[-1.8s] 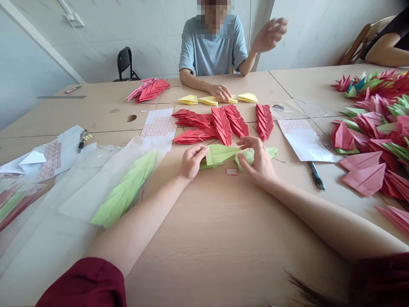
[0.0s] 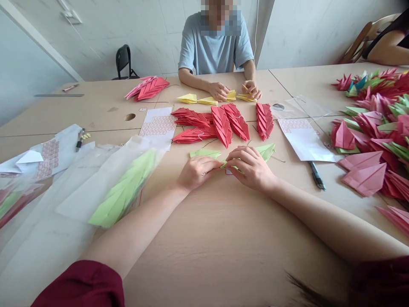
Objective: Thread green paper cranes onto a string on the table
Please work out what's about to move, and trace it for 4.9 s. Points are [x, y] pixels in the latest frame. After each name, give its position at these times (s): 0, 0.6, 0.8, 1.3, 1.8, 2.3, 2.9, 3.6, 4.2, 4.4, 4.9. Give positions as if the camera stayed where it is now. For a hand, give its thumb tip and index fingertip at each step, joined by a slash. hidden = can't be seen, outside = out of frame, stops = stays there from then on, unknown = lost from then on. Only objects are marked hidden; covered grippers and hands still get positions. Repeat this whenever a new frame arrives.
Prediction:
right hand: [231, 167]/[226, 168] [234, 164]/[231, 165] [231, 167]/[231, 159] [231, 165]/[230, 164] [230, 167]/[228, 166] [231, 167]/[226, 168] [229, 169]/[226, 170] [230, 166]/[229, 165] [231, 162]/[231, 162] [229, 166]/[229, 163] [234, 163]/[233, 163]

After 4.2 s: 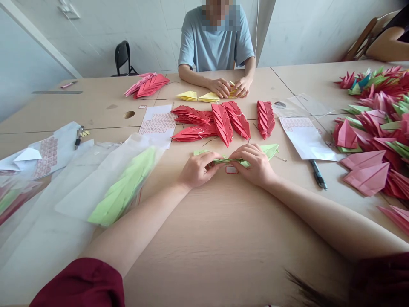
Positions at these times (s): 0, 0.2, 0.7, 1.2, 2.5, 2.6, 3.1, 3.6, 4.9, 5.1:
bunch of green paper cranes: [226, 160] [226, 161] [227, 162] [223, 154] [224, 162] [224, 164] [222, 170] [222, 170] [227, 159] [228, 158]
left hand: [222, 164]/[223, 161] [222, 166]/[225, 163] [221, 163]/[224, 162] [209, 156]/[217, 152] [221, 160]/[219, 164] [220, 160]/[219, 166] [224, 163]/[221, 168] [223, 163]/[221, 168] [220, 162]/[223, 161] [221, 164]/[223, 160]
right hand: [231, 161]/[231, 160] [229, 164]/[229, 162] [234, 162]/[233, 162] [233, 166]/[229, 142] [233, 157]/[234, 159] [231, 158]/[231, 161] [229, 161]/[230, 165] [232, 159]/[230, 163] [236, 163]/[233, 163] [235, 163]/[236, 166]

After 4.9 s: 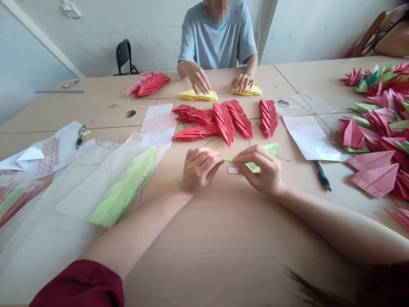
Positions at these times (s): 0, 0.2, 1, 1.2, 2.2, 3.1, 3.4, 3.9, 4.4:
left hand: [222, 162]/[224, 161] [223, 164]/[224, 160] [222, 166]/[229, 164] [223, 166]/[229, 161] [223, 163]/[223, 165] [226, 163]/[220, 163] [224, 162]/[220, 162] [220, 163]/[222, 165] [226, 168]/[222, 172]
right hand: [238, 163]/[235, 164] [237, 164]/[238, 166] [235, 164]/[237, 169] [235, 166]/[236, 171] [240, 161]/[236, 163] [247, 153]/[247, 151] [248, 160]/[246, 159] [231, 171]/[229, 158] [229, 167]/[229, 168]

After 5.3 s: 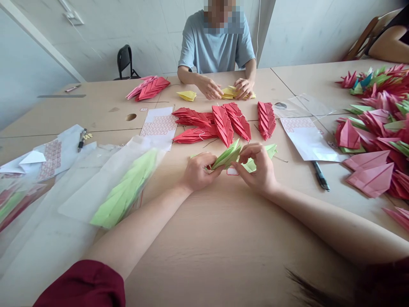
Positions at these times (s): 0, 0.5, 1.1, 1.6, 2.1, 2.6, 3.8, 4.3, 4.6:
bunch of green paper cranes: [228, 157] [227, 155] [229, 157] [227, 154] [227, 157] [225, 156] [225, 165] stops
left hand: [225, 166]/[213, 171] [225, 166]/[214, 170] [226, 165]/[214, 170] [225, 164]/[218, 165] [225, 167]/[220, 166] [223, 168]/[221, 166] [226, 172]/[221, 176] stops
right hand: [235, 164]/[242, 158] [233, 165]/[237, 157] [235, 165]/[230, 167] [232, 164]/[230, 167] [232, 165]/[231, 167] [237, 160]/[236, 161] [231, 170]/[233, 173] stops

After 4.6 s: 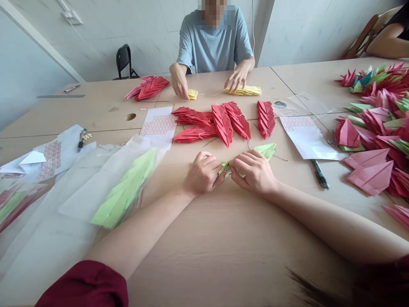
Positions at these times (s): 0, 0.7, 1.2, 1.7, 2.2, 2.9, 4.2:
bunch of green paper cranes: [226, 167] [226, 162] [224, 160] [226, 159] [229, 168] [230, 168] [229, 153]
left hand: [226, 170]/[220, 175] [221, 167]/[220, 170] [217, 166]/[216, 171] [223, 165]/[219, 167] [227, 170]/[224, 168] [226, 171]/[222, 170] [224, 165]/[226, 150]
right hand: [234, 167]/[234, 171] [237, 161]/[236, 163] [248, 153]/[245, 156] [237, 163]/[235, 155] [234, 167]/[233, 166] [234, 170]/[231, 170] [245, 147]/[243, 155]

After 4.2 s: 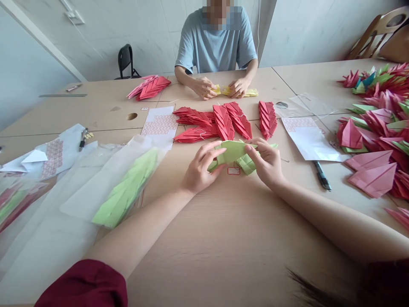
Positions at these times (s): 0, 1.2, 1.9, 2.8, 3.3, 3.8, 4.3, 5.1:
bunch of green paper cranes: [230, 153] [217, 154] [214, 154] [225, 156] [227, 161] [229, 160] [228, 160] [230, 149]
left hand: [226, 165]/[227, 150] [203, 153]/[210, 151] [205, 153]/[205, 151] [221, 166]/[216, 163] [224, 168]/[224, 168] [225, 172]/[228, 172] [224, 171]/[223, 174] [217, 160]/[215, 162]
right hand: [247, 147]/[245, 155] [235, 167]/[232, 146] [235, 167]/[233, 164] [236, 161]/[240, 159] [235, 163]/[236, 161] [233, 170]/[231, 170] [236, 166]/[234, 166] [235, 161]/[239, 163]

